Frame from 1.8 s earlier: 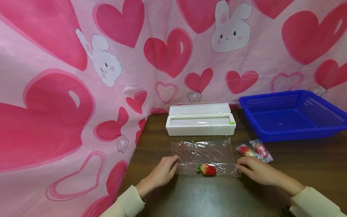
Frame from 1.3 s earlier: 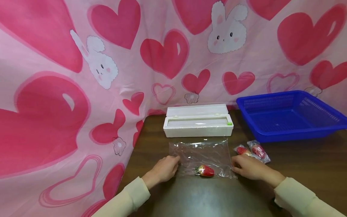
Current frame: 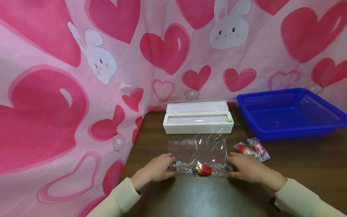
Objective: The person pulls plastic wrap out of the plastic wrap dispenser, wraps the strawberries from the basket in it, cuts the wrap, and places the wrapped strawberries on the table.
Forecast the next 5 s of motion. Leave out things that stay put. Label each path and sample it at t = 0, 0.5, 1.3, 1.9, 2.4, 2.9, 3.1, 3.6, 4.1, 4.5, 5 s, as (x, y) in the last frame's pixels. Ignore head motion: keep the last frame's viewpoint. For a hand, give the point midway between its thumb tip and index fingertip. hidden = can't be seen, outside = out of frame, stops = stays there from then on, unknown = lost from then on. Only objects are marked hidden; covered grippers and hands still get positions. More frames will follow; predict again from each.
red strawberry: (204, 170) (203, 168) (204, 158) (203, 158) (203, 158) (204, 159) (204, 158) (202, 148) (202, 141) stops
sheet of clear plastic wrap: (199, 157) (199, 154) (200, 150) (200, 149) (199, 151) (199, 152) (200, 151) (200, 144) stops
left hand: (175, 172) (174, 170) (175, 151) (181, 158) (170, 159) (171, 165) (180, 162) (177, 148) (183, 140) (181, 144) (173, 148)
right hand: (229, 173) (228, 172) (226, 152) (222, 158) (228, 156) (232, 162) (222, 162) (224, 149) (219, 140) (220, 144) (231, 141)

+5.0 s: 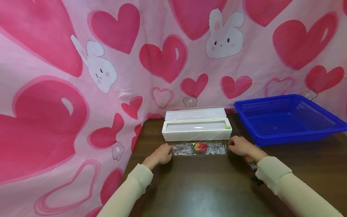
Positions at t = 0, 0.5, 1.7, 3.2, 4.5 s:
left hand: (172, 155) (183, 146) (229, 129) (166, 130) (173, 138)
right hand: (230, 147) (226, 125) stops

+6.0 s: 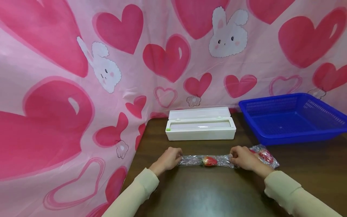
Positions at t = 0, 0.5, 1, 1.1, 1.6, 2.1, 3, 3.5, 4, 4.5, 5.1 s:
red strawberry: (209, 162) (209, 161) (209, 162) (210, 162) (211, 162) (206, 158) (205, 156) (206, 158) (206, 161) (203, 157) (205, 155)
left hand: (182, 158) (192, 161) unknown
right hand: (232, 161) (223, 160) (225, 164) (229, 165) (225, 162) (207, 163) (204, 160) (205, 161) (213, 165) (216, 157) (208, 155)

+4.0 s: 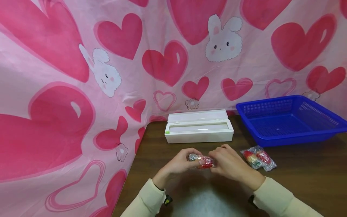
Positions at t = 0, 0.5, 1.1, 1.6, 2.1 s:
right hand: (211, 166) (214, 159) (206, 156) (207, 158) (207, 168)

